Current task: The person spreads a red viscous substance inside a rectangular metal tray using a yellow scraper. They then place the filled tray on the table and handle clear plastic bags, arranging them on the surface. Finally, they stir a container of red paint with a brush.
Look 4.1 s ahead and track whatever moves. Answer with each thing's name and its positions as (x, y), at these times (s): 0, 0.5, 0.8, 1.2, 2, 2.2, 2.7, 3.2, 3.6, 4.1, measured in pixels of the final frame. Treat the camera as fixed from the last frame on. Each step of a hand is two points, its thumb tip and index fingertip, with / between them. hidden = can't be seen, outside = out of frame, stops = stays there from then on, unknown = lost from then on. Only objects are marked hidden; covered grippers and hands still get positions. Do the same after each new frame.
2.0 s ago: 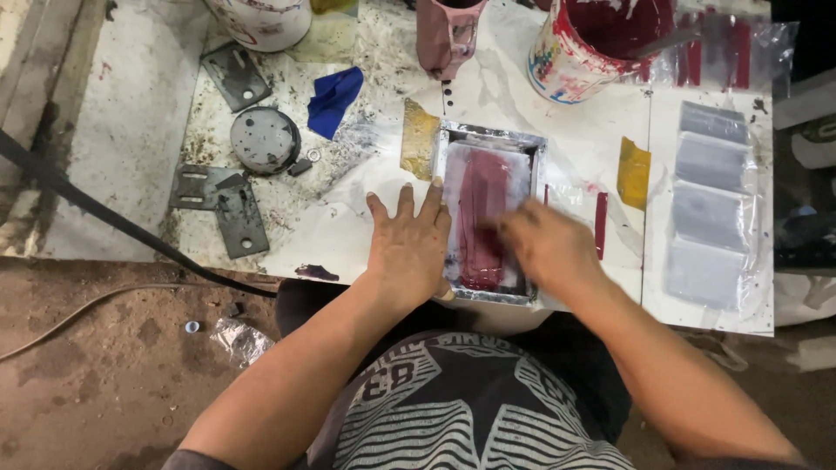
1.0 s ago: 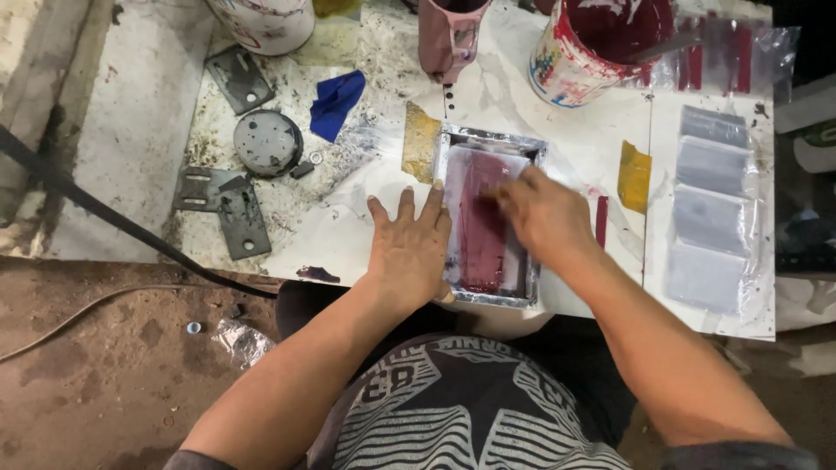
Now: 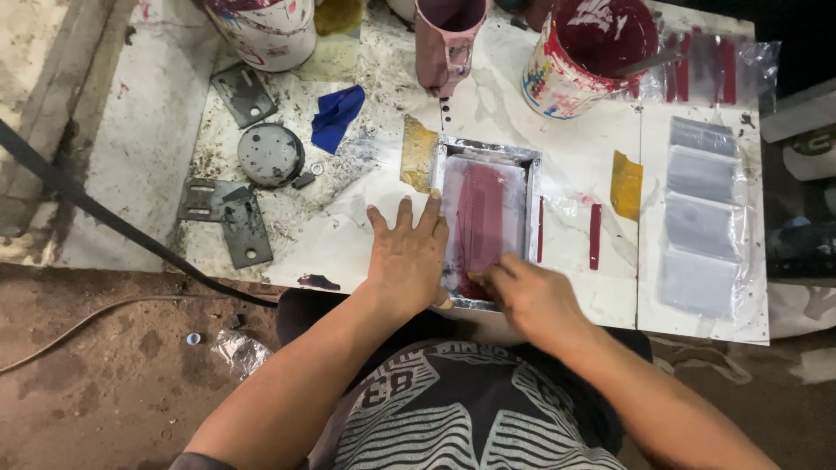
yellow scraper: (477, 278) (470, 192) (477, 288) (479, 220) (472, 290) (474, 281) (479, 198) (478, 256) (483, 183) (483, 282)
right hand: (496, 288)/(492, 283) (471, 199)/(474, 197) (488, 303)/(486, 301) (491, 226)/(494, 215) (485, 305)/(485, 306) (496, 287)/(493, 283) (483, 212)/(486, 207) (496, 256)/(495, 252) (483, 196)/(487, 187) (483, 303)/(481, 298)

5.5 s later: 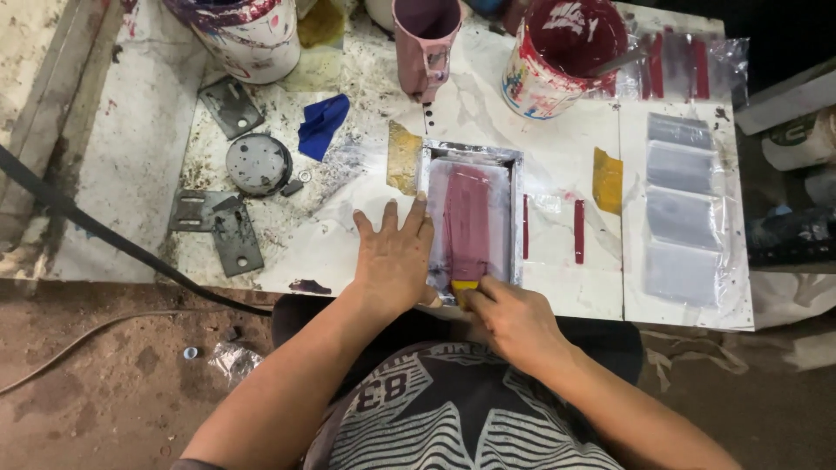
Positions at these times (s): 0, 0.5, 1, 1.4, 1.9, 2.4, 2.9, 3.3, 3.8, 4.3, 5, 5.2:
yellow scraper: (464, 287) (467, 181) (469, 284) (467, 289) (465, 170) (459, 276) (461, 283) (468, 172) (468, 283) (470, 288) (480, 293) (480, 293)
right hand: (463, 315)/(463, 306) (476, 191)/(477, 180) (477, 303)/(472, 297) (473, 309)/(471, 302) (473, 176)/(476, 166) (473, 294)/(475, 293) (475, 281)/(477, 280) (473, 178)/(476, 171) (478, 301)/(473, 307) (471, 313)/(472, 297) (631, 432)/(517, 402) unknown

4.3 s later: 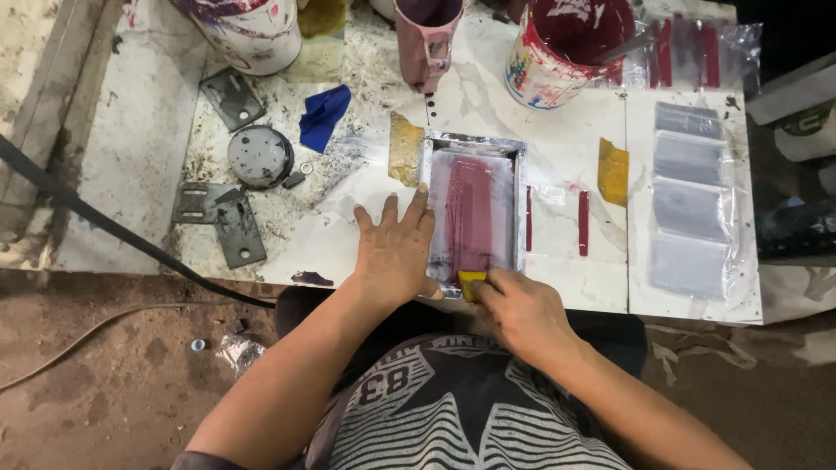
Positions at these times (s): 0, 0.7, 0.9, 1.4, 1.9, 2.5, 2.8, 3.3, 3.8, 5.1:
yellow scraper: (472, 281) (481, 286) (481, 286) (481, 286) (481, 286) (481, 286) (481, 286) (481, 286) (481, 286) (323, 258)
rectangular metal screen tray: (472, 218) (472, 218) (472, 218) (472, 218) (472, 218) (471, 222) (470, 222) (469, 222) (470, 219) (317, 179)
left hand: (433, 292)/(427, 213) (433, 292)/(430, 211) (432, 293)/(431, 211) (439, 275)/(428, 216) (434, 234)/(422, 221) (432, 221)/(407, 217) (431, 216)/(408, 215) (423, 217)/(407, 217) (422, 217)/(409, 220) (256, 178)/(240, 183)
right hand: (473, 306)/(474, 290) (628, 423)/(514, 393) unknown

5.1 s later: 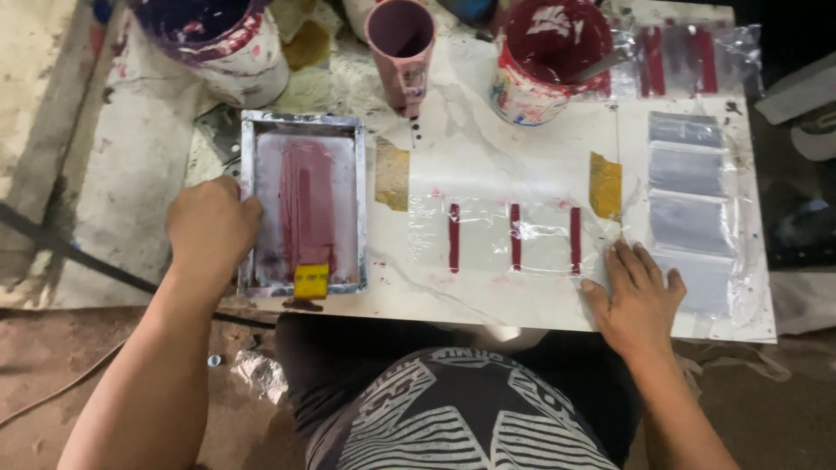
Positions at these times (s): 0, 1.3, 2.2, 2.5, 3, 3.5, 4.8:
yellow scraper: (311, 281) (304, 261) stops
rectangular metal screen tray: (304, 204) (302, 190) stops
clear plastic bag with red stripes: (516, 236) (516, 236) (516, 236) (516, 236) (515, 239) (522, 242) (545, 241)
left hand: (245, 206)/(231, 211) (254, 181)/(242, 194) (398, 262)/(410, 257) (395, 260)/(410, 264) (402, 260)/(412, 266) (428, 257)/(423, 261) (473, 316)/(459, 265)
right hand: (588, 282)/(610, 251) (592, 281)/(610, 251) (594, 279)/(610, 250) (601, 274)/(609, 251) (608, 265)/(607, 252) (614, 262)/(610, 258) (653, 248)/(649, 248)

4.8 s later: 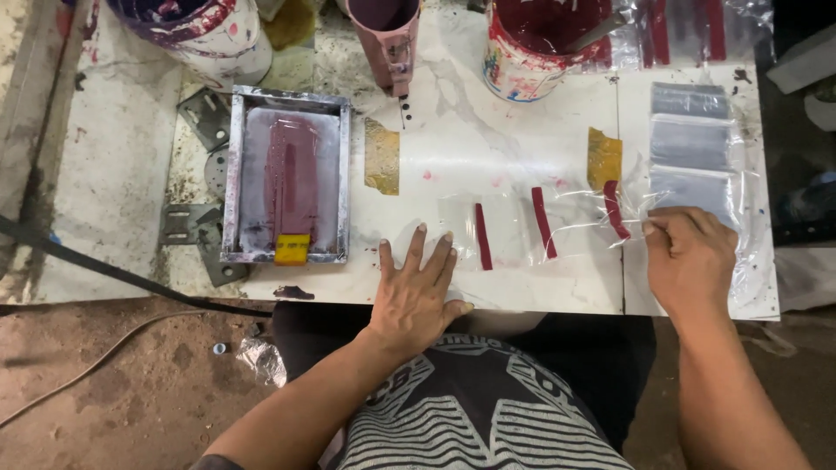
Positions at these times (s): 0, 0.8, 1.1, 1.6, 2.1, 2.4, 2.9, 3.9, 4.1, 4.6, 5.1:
clear plastic bag with red stripes: (543, 223) (556, 224) (553, 221) (609, 171) (767, 84) (780, 18) (741, 3) (688, 18) stops
left hand: (468, 302)/(454, 250) (449, 250)/(449, 254) (450, 247)/(454, 252) (459, 179)/(481, 186) (680, 84)/(676, 92) outside outside outside (636, 103)/(650, 96) (664, 180)/(677, 150) (678, 122)/(683, 118)
right hand: (655, 228)/(651, 229) (674, 220)/(672, 224) (675, 221)/(670, 222) (743, 188)/(744, 198) outside outside (804, 18)/(802, 21) (754, 132)/(766, 105) (733, 201)/(744, 177) (693, 255)/(720, 244) (710, 258)/(718, 249)

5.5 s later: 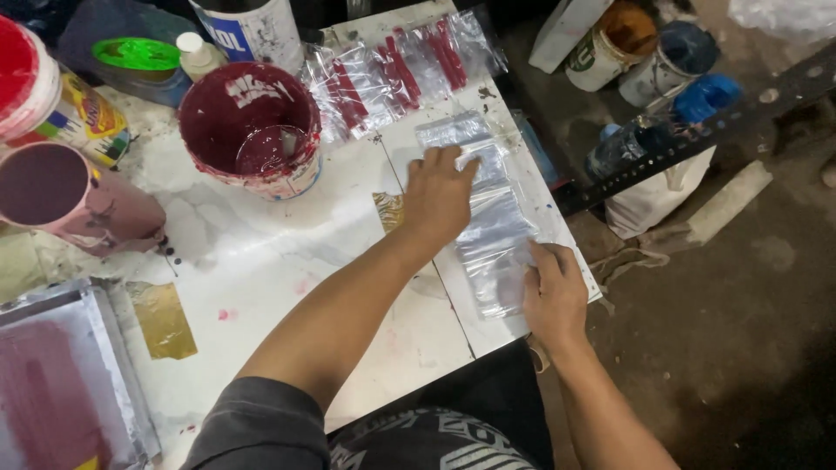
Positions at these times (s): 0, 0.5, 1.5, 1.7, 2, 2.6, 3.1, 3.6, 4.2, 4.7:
plain clear plastic bag: (494, 225) (494, 225) (491, 256) (493, 254) (491, 238) (496, 240) (494, 241) (497, 241) (502, 237) (510, 238)
left hand: (464, 187)/(475, 172) (474, 203)/(494, 190) (514, 234)/(521, 236) (504, 216)/(512, 219) (480, 188)/(485, 189) (456, 189)/(466, 185) (446, 193)/(477, 167) (490, 212)/(490, 215) (439, 187)/(440, 191) (425, 175)/(430, 183)
right hand: (532, 269)/(532, 245) (521, 265)/(534, 244) (527, 255)/(535, 254) (527, 258)/(534, 257) (534, 266)/(542, 267) (562, 277)/(569, 274) (572, 259)/(577, 252) (556, 254)/(556, 250) (603, 241)/(608, 233) (629, 235)/(632, 234)

